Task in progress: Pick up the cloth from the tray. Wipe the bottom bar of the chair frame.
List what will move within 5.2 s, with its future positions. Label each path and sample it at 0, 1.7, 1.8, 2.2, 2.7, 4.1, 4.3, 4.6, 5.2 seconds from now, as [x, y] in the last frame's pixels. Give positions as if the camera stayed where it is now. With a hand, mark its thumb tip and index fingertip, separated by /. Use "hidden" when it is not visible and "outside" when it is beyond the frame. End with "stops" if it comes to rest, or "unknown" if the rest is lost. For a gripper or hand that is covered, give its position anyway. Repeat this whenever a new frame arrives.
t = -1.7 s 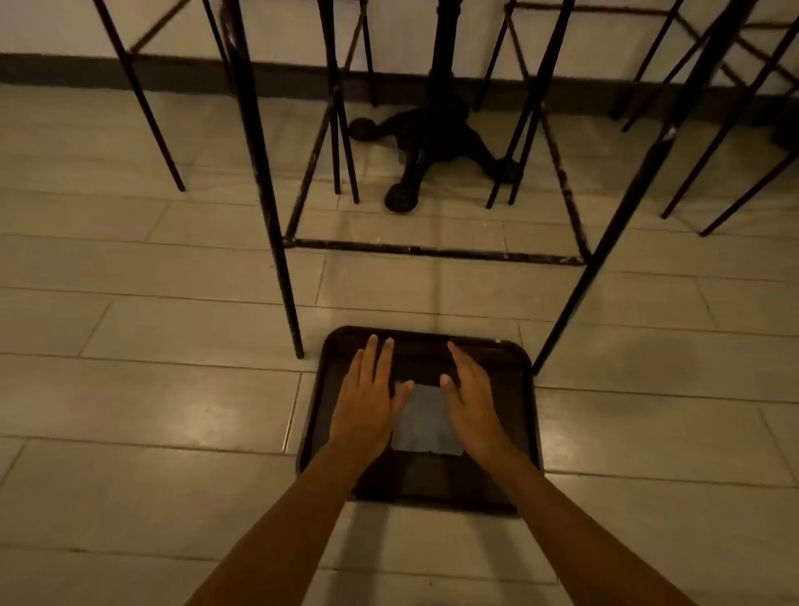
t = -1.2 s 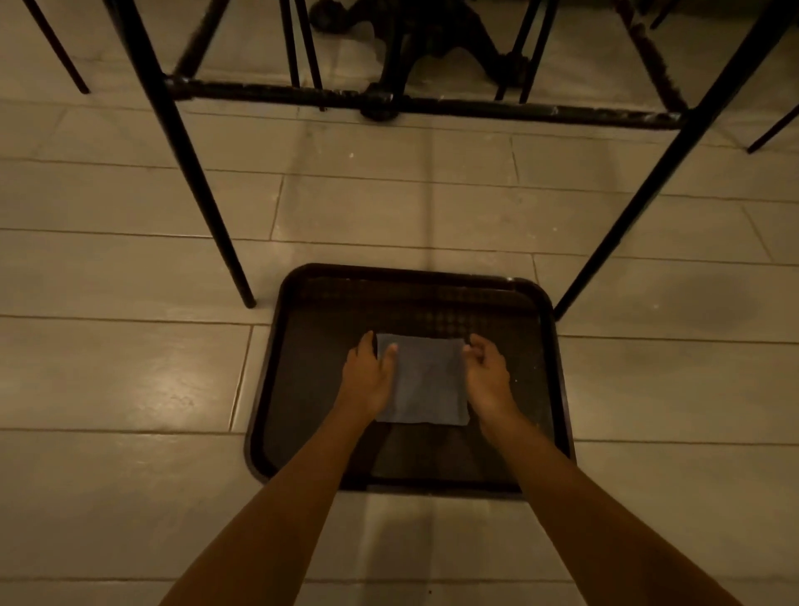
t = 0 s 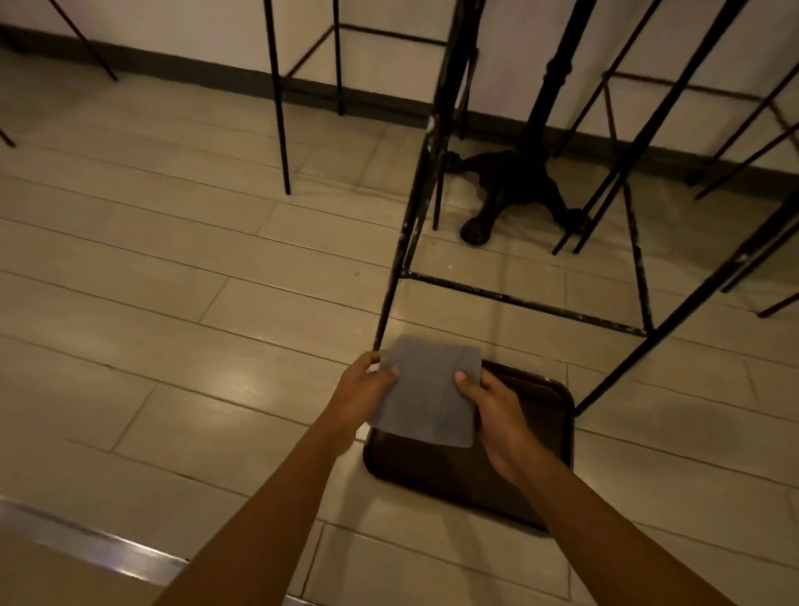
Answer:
grey cloth: [427, 391] [337, 138] [352, 138] [400, 134] [429, 121] [443, 134] [440, 137] [440, 142] [436, 149]
left hand: [397, 364]/[397, 355] [345, 119]/[348, 143] [360, 119]/[361, 140] [407, 117]/[411, 134] [433, 112]/[436, 125] [448, 135]/[450, 141] [445, 142]/[449, 146] [442, 146]/[445, 153] [439, 152]/[444, 159]
right hand: [457, 371]/[450, 360] [367, 128]/[358, 118] [379, 133]/[370, 129] [421, 182]/[439, 173] [423, 205]/[434, 192] [420, 218]/[430, 197] stops

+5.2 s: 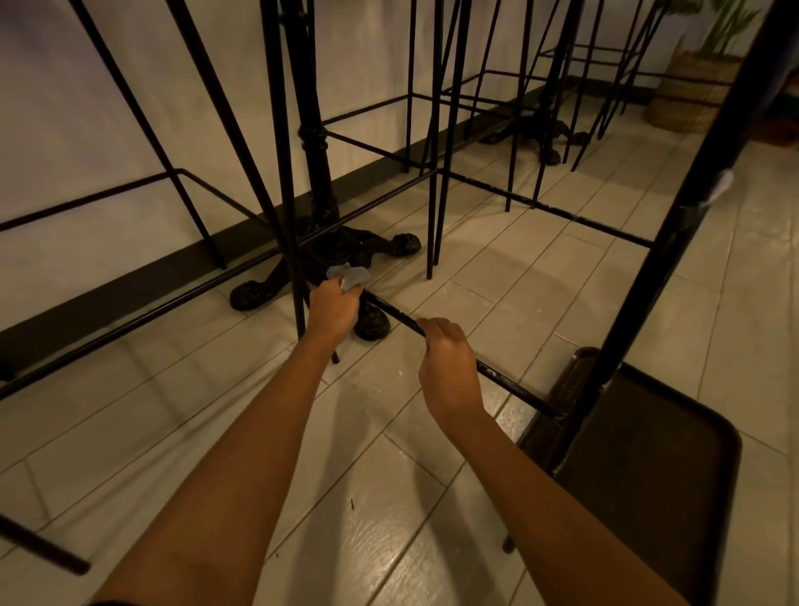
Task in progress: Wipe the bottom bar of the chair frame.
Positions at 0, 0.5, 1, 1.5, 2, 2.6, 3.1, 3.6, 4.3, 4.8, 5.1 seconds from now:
grey cloth: [351, 277] [371, 296] [394, 305] [405, 312] [401, 313] [399, 347] [387, 304] [403, 334] [421, 353] [433, 357] [452, 368]
left hand: [358, 277]/[354, 282] [379, 288]/[375, 291] [398, 305]/[399, 300] [409, 316]/[407, 306] [415, 304]/[415, 313] [393, 295]/[392, 295] [368, 300]/[375, 274] [384, 304]/[385, 299] [404, 320]/[412, 305] [411, 323]/[412, 324] [414, 323]/[412, 319]
right hand: [433, 354]/[417, 323] [433, 352]/[417, 322] [438, 353]/[418, 321] [434, 343]/[419, 314] [428, 323]/[426, 294] [408, 345]/[405, 301] [395, 340]/[386, 291] [419, 371]/[417, 329] [429, 382]/[429, 341] [460, 402]/[449, 346] [483, 415]/[462, 339]

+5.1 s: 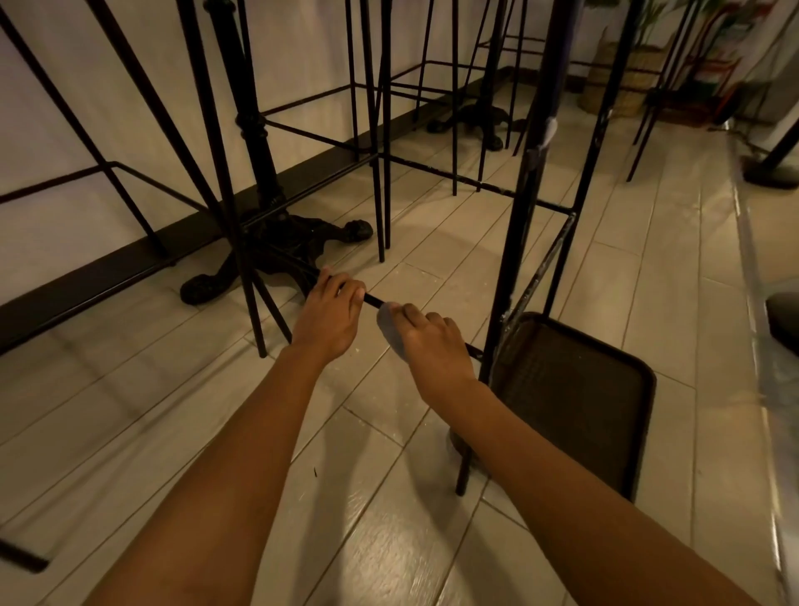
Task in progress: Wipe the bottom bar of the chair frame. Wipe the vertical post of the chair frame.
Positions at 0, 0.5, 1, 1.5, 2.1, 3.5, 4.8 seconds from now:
grey cloth: [390, 326] [401, 329] [408, 336] [417, 339] [417, 338] [521, 336] outside
left hand: [353, 290]/[356, 290] [354, 290]/[356, 286] [364, 295]/[367, 291] [390, 336]/[408, 312] [386, 345]/[403, 322] [489, 251]/[510, 252] [496, 257]/[496, 251]
right hand: [419, 365]/[396, 299] [436, 374]/[410, 302] [438, 373]/[420, 307] [432, 351]/[430, 305] [439, 347]/[441, 301] [542, 335]/[535, 294] outside

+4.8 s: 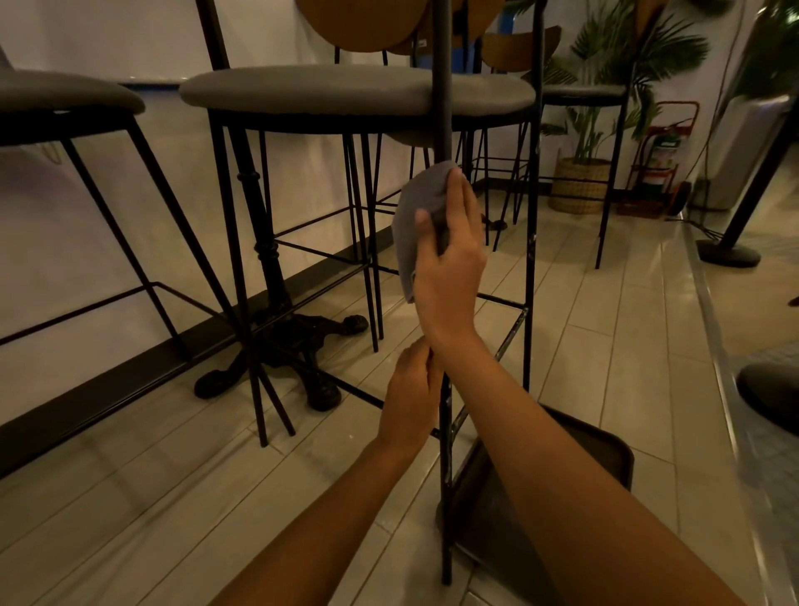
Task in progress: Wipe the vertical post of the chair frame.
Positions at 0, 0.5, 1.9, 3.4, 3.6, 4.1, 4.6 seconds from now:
grey cloth: [419, 219] [422, 224] [434, 180] [427, 290] [428, 318] [429, 307] [438, 299]
left hand: [436, 358]/[439, 352] [440, 347]/[441, 332] [449, 350]/[439, 330] [434, 359]/[437, 358] [440, 375]/[437, 366] [437, 356]/[444, 328] [459, 331]/[429, 296]
right hand: [425, 215]/[456, 177] [444, 217]/[458, 168] [457, 180]/[486, 132] [445, 285]/[456, 241] [443, 316]/[450, 274] [443, 316]/[453, 280] [457, 286]/[451, 273]

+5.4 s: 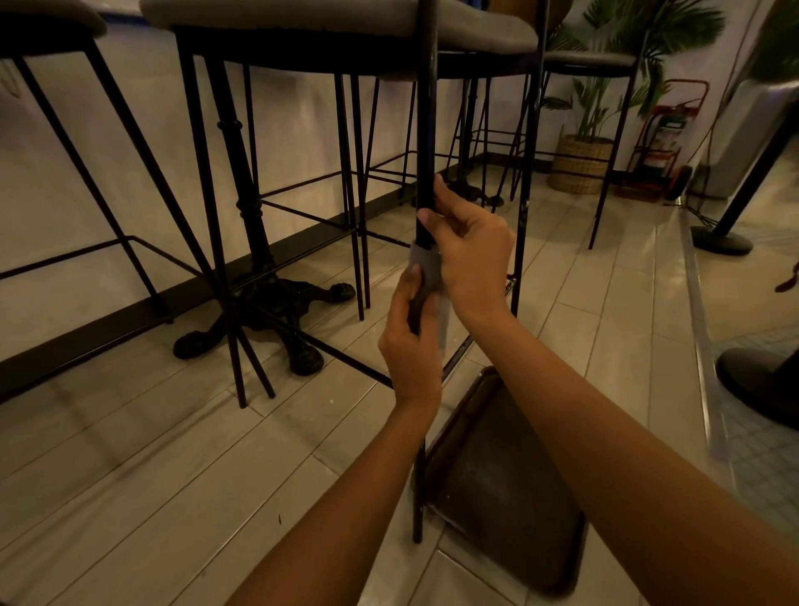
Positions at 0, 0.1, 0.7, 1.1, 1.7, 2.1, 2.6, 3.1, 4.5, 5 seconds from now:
grey cloth: [428, 281] [430, 302] [431, 325] [433, 268] [429, 301] [428, 343] [429, 356] [430, 352] [421, 358] [414, 361]
left hand: [430, 301]/[410, 271] [430, 318]/[422, 294] [429, 332]/[423, 320] [435, 274]/[423, 243] [440, 311]/[436, 288] [435, 351]/[431, 327] [430, 368]/[428, 338] [433, 363]/[431, 335] [404, 327]/[408, 309] [405, 388]/[414, 377]
right hand: [426, 214]/[439, 180] [425, 213]/[439, 181] [423, 218]/[431, 198] [426, 216]/[431, 196] [426, 218]/[431, 200] [426, 219]/[430, 200] [426, 224]/[434, 202] [425, 223]/[434, 200] [411, 377]/[441, 342] [413, 374]/[439, 341]

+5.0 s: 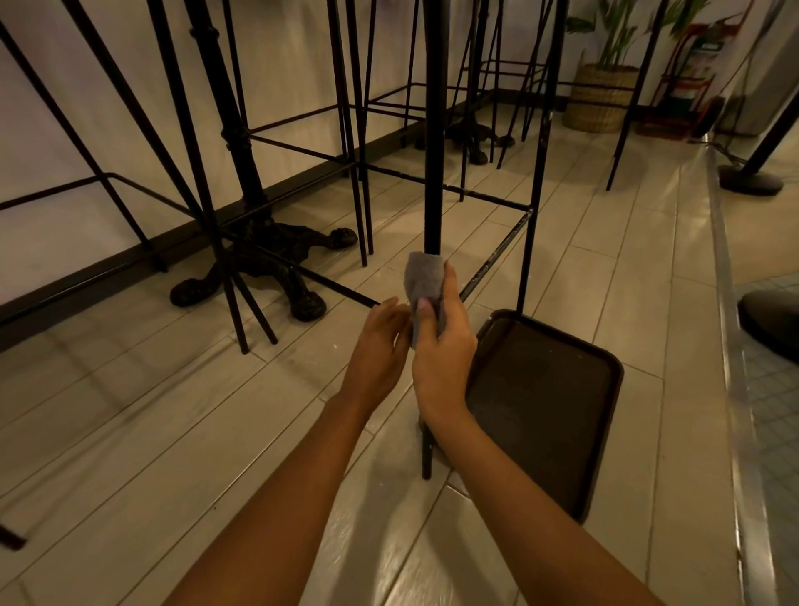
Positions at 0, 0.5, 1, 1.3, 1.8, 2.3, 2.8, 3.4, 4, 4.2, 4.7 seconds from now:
grey cloth: [423, 285] [418, 320] [419, 340] [421, 345] [420, 388] [421, 382] [418, 396] [418, 399] [420, 411] [420, 428] [416, 430]
left hand: [413, 319]/[422, 309] [405, 323]/[410, 306] [406, 323]/[415, 321] [424, 349]/[422, 321] [411, 337]/[423, 320] [415, 338]/[424, 323] stops
right hand: [422, 299]/[451, 261] [431, 334]/[447, 300] [429, 348]/[443, 315] [430, 352]/[442, 318] [427, 397]/[440, 364] [426, 388]/[443, 359] [425, 401]/[444, 376] [427, 405]/[444, 380] [426, 413]/[440, 389] [431, 432]/[442, 410] [426, 436]/[440, 416]

